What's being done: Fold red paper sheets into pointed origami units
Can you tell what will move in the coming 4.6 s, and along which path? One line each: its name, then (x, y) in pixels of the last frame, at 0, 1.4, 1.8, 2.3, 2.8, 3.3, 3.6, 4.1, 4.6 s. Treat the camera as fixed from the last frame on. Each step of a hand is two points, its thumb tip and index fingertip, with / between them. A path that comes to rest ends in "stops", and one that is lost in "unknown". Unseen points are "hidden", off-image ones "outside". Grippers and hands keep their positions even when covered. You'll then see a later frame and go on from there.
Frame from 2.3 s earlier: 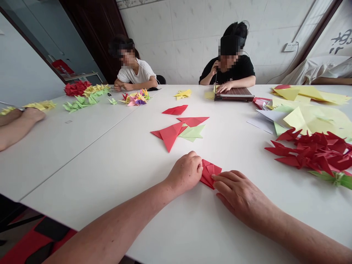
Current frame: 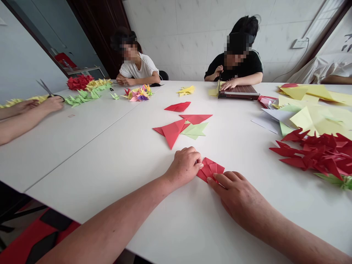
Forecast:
red origami paper: (211, 170) (212, 177) (212, 177) (214, 178) (214, 177) (214, 177) (215, 178) stops
left hand: (199, 163)/(197, 168) (199, 211)/(214, 195) (198, 211)/(215, 197) (198, 210)/(213, 194) (207, 174)/(208, 165) (207, 168)/(210, 163) (206, 168)/(211, 170) (209, 168)/(217, 168) (205, 169)/(213, 173)
right hand: (226, 191)/(209, 186) (220, 169)/(221, 173) (219, 168)/(221, 171) (222, 162)/(221, 167) (221, 170)/(225, 173) (223, 169)/(219, 169) (223, 170)/(220, 171) (223, 173)/(218, 172) (228, 173)/(223, 175)

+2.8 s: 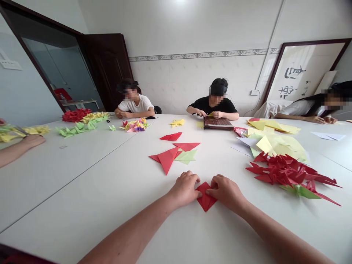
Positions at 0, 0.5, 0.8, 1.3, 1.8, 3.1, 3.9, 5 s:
red origami paper: (206, 197) (206, 195) (207, 196) (207, 199) (208, 199) (210, 204) stops
left hand: (200, 194)/(200, 185) (200, 188)/(202, 183) (199, 187)/(203, 189) (202, 188)/(208, 187) (198, 189)/(205, 192) (196, 195)/(200, 202) (189, 209)/(205, 204) (207, 192)/(209, 197)
right hand: (211, 189)/(215, 191) (212, 187)/(210, 188) (213, 188)/(211, 189) (213, 191)/(209, 191) (217, 190)/(213, 194) (219, 194)/(218, 203) (227, 200)/(220, 202) (220, 194)/(210, 192)

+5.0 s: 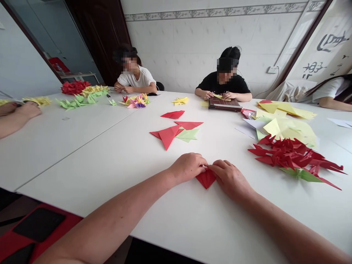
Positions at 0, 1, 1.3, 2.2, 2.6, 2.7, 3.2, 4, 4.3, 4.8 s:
red origami paper: (207, 178) (204, 170) (204, 170) (206, 169) (207, 170) (207, 170) (208, 172) (206, 171) stops
left hand: (204, 168)/(206, 173) (200, 158)/(204, 156) (198, 157)/(207, 156) (194, 163)/(195, 171) (197, 165)/(196, 172) (197, 165)/(196, 173) (199, 167)/(198, 174) (194, 170)/(197, 171) stops

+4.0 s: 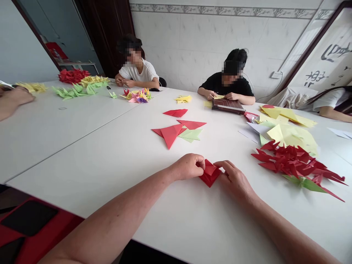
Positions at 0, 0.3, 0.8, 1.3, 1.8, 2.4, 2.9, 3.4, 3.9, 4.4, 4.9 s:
left hand: (198, 172)/(202, 173) (198, 173)/(201, 173) (198, 174)/(201, 174) (202, 174)/(210, 166) (200, 169)/(203, 170) (207, 162)/(200, 167) (208, 161)/(210, 158) (209, 163)/(212, 163) (209, 164)/(209, 169) (207, 167)/(213, 160) (209, 159)/(205, 165)
right hand: (223, 174)/(214, 169) (219, 175)/(212, 174) (219, 179)/(211, 175) (216, 168)/(217, 175) (217, 169)/(214, 171) (217, 168)/(217, 173) (217, 168)/(217, 175) (215, 167)/(215, 174) (208, 185)/(207, 185) (207, 184)/(206, 186) (209, 186)/(206, 189)

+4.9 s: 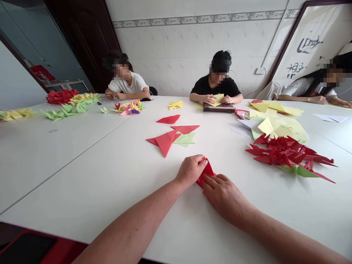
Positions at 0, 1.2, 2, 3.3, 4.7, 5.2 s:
red origami paper: (206, 172) (207, 172) (206, 176) (207, 176) (203, 177) (203, 179)
left hand: (204, 161)/(201, 169) (200, 171)/(199, 170) (199, 172)/(197, 173) (202, 172)/(199, 172) (202, 176)/(200, 175) (202, 187)/(205, 177)
right hand: (207, 189)/(205, 192) (209, 190)/(202, 188) (217, 172)/(216, 170) (218, 179)/(212, 173) (215, 205)/(204, 178) (210, 210)/(202, 178)

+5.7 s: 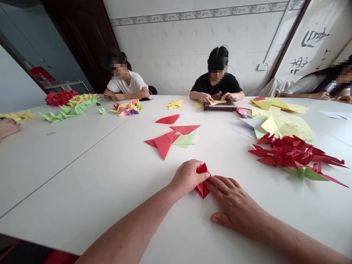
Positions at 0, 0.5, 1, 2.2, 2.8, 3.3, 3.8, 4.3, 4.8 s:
left hand: (208, 173)/(203, 176) (210, 171)/(207, 172) (210, 167)/(205, 173) (208, 166)/(205, 173) (194, 174)/(192, 174) (187, 177)/(188, 176) (190, 174)/(195, 161) (195, 165)/(199, 170) (190, 179)/(189, 169)
right hand: (209, 220)/(202, 181) (212, 217)/(204, 181) (212, 217)/(205, 181) (211, 217)/(204, 182) (208, 206)/(200, 182) (201, 196)/(197, 191) (199, 195)/(194, 189) (200, 195)/(197, 193) (201, 196)/(195, 189)

